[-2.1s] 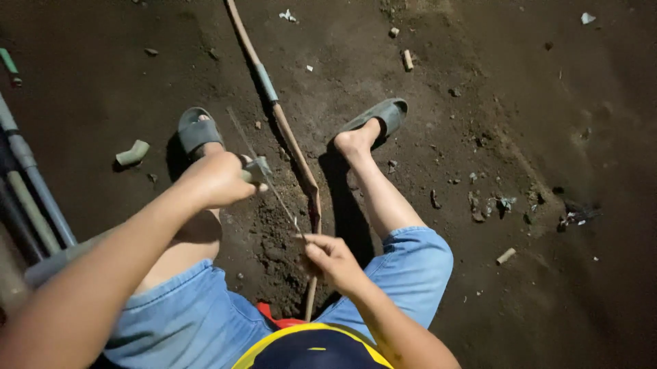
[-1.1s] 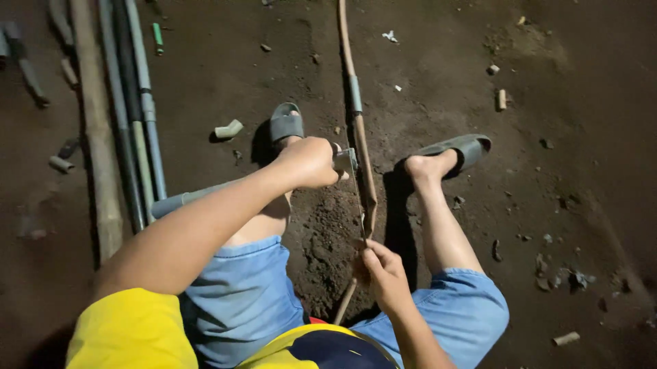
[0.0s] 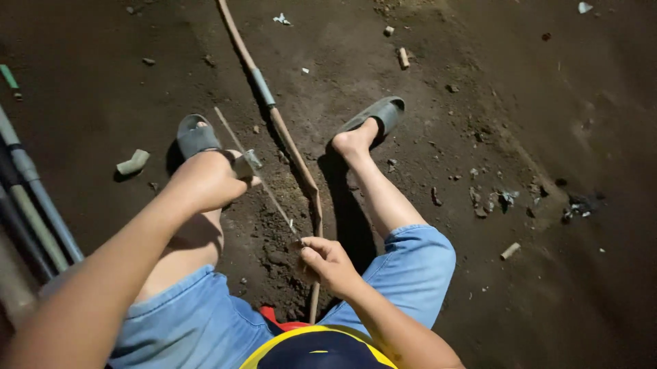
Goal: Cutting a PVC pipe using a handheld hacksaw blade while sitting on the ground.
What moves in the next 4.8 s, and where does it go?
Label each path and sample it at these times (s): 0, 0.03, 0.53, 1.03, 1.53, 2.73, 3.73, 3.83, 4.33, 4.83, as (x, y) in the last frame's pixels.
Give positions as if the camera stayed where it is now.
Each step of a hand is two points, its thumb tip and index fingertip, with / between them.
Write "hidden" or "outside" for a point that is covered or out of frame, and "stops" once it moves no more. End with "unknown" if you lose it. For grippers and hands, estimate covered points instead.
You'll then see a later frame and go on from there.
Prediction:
hacksaw blade: (258, 176) (256, 178) (255, 176) (244, 166) (244, 154) (260, 166) (256, 159) (257, 158) (257, 182) (260, 156)
left hand: (243, 188)/(231, 185) (240, 189)/(229, 183) (247, 192)/(230, 187) (244, 196)/(224, 189) (231, 190)/(223, 182) (246, 185)/(234, 182) (252, 189)/(236, 180) (251, 191)/(239, 183) (248, 189)/(234, 181) (253, 189)/(246, 182)
right hand: (303, 251)/(294, 254) (303, 253)/(294, 254) (303, 250)/(295, 254) (291, 251)/(286, 257) (288, 249)/(285, 257) (308, 244)/(298, 225) (305, 237)/(294, 218) (305, 237)/(295, 217) (309, 246)/(300, 227) (308, 237)/(299, 214)

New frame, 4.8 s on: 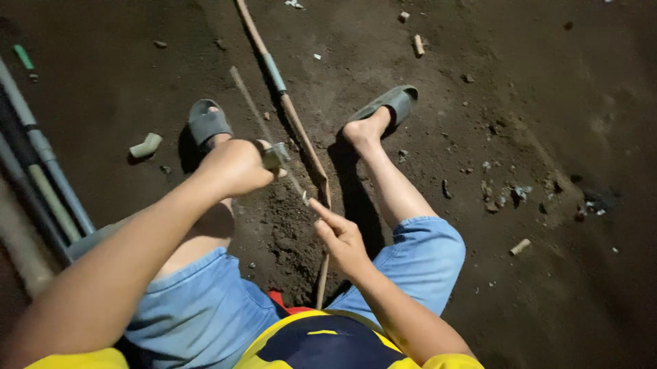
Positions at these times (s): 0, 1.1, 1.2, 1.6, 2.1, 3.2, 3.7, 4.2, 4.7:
hacksaw blade: (275, 147) (301, 144) (304, 136) (305, 134) (299, 141) (268, 152) (262, 156) (267, 170) (272, 146)
gray PVC pipe: (272, 157) (289, 150) (297, 151) (295, 149) (283, 142) (263, 161) (249, 152) (247, 156) (269, 160)
left hand: (269, 179)/(261, 172) (284, 168)/(276, 167) (287, 173)/(278, 171) (283, 167)/(272, 164) (271, 160)/(260, 170) (257, 180)/(246, 183) (246, 180)/(238, 176) (252, 178)/(240, 177) (264, 176)/(249, 180)
right hand: (318, 229)/(311, 206) (333, 222)/(326, 196) (330, 216)/(324, 190) (333, 212)/(330, 189) (329, 214)/(325, 192) (318, 238)/(311, 216) (312, 237)/(304, 215) (319, 241)/(310, 221) (322, 232)/(314, 211)

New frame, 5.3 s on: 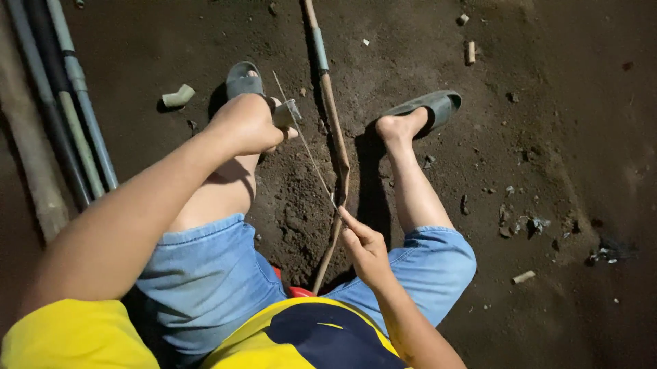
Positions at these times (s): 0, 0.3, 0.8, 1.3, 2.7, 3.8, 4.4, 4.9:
hacksaw blade: (307, 147) (316, 142) (321, 152) (322, 142) (304, 116) (304, 145) (311, 123) (307, 137)
gray PVC pipe: (284, 115) (294, 117) (297, 126) (306, 123) (303, 132) (292, 118) (308, 135) (296, 121)
left hand: (287, 135)/(274, 138) (285, 143)/(275, 140) (297, 143)/(275, 141) (300, 140)/(275, 136) (305, 155)/(286, 144) (289, 144)/(287, 134) (299, 153)/(294, 142) (292, 143)/(291, 139)
right hand: (345, 231)/(340, 208) (344, 223)/(339, 201) (348, 227)/(344, 204) (345, 217)/(342, 194) (335, 217)/(331, 199) (334, 225)/(330, 200) (334, 214)/(330, 191) (336, 222)/(332, 200)

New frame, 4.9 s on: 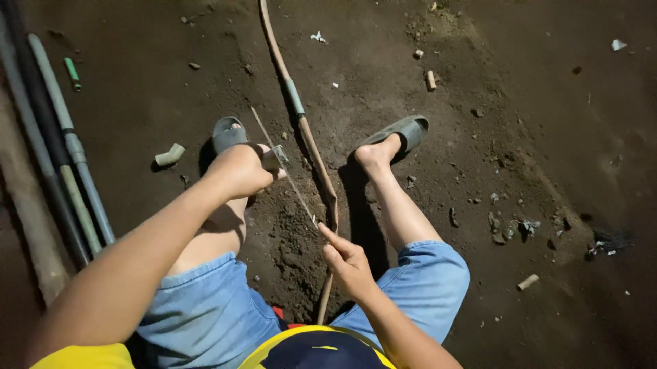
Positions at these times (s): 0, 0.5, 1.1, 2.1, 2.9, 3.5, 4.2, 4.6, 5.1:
hacksaw blade: (286, 172) (287, 168) (285, 171) (282, 165) (279, 171) (278, 157) (277, 156) (285, 147) (278, 165)
gray PVC pipe: (271, 160) (284, 176) (271, 162) (274, 164) (265, 160) (276, 162) (276, 167) (287, 174) (267, 157)
left hand: (270, 181)/(270, 177) (276, 190)/(271, 186) (273, 184)/(264, 184) (270, 188)/(259, 184) (258, 180)/(255, 172) (267, 184)/(255, 181) (269, 189)/(259, 185) (278, 191)/(265, 184) (273, 178)/(255, 185)
right hand: (327, 248)/(320, 226) (326, 243)/(318, 222) (327, 245)/(320, 224) (321, 244)/(315, 221) (322, 249)/(314, 227) (318, 238)/(312, 215) (317, 235)/(311, 213) (319, 232)/(313, 209) (321, 243)/(314, 221)

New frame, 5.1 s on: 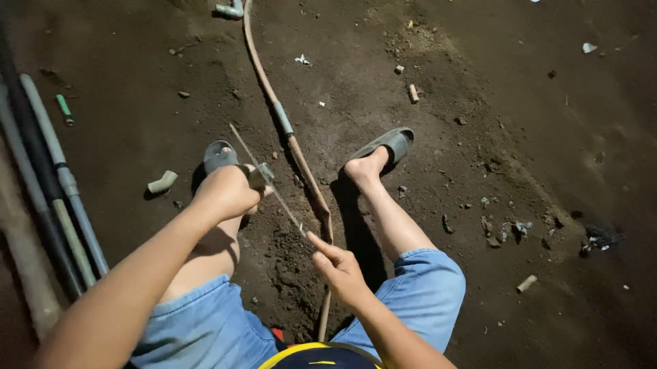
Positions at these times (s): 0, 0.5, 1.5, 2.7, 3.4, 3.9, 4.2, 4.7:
gray PVC pipe: (258, 177) (253, 176) (263, 179) (266, 183) (259, 176) (278, 189) (265, 186) (278, 195)
left hand: (265, 198)/(248, 205) (256, 202)/(247, 200) (261, 203)/(254, 210) (275, 197)/(260, 197) (257, 201)/(250, 205) (269, 206)/(256, 207) (265, 202)/(253, 202) (270, 210)/(259, 215)

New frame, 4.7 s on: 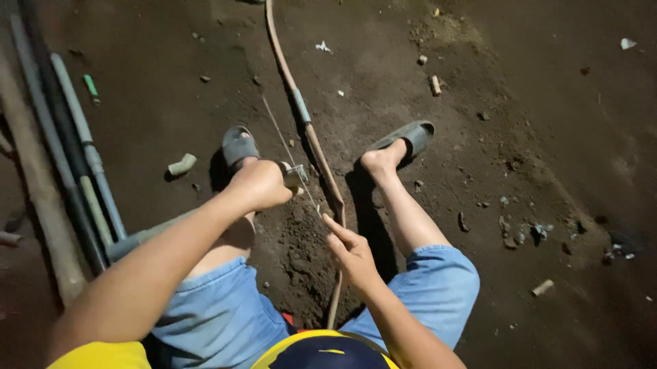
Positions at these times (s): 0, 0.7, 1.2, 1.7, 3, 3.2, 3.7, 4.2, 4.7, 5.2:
gray PVC pipe: (293, 177) (294, 174) (279, 157) (294, 176) (286, 165) (287, 167) (291, 173) (277, 156) (265, 144) (277, 140)
left hand: (283, 193)/(272, 197) (288, 187)/(278, 194) (286, 183)/(276, 186) (289, 192)/(280, 187) (280, 185)/(279, 175) (282, 186)/(281, 179) (282, 193)/(280, 182) (274, 181)/(273, 173) (257, 165)/(253, 159) (287, 164)/(265, 169)
right hand: (331, 240)/(323, 220) (333, 238)/(326, 216) (335, 241)/(328, 221) (336, 242)/(331, 220) (336, 246)/(331, 224) (333, 245)/(329, 224) (333, 245)/(329, 224) (332, 243)/(327, 221) (333, 248)/(330, 220) (338, 252)/(337, 221)

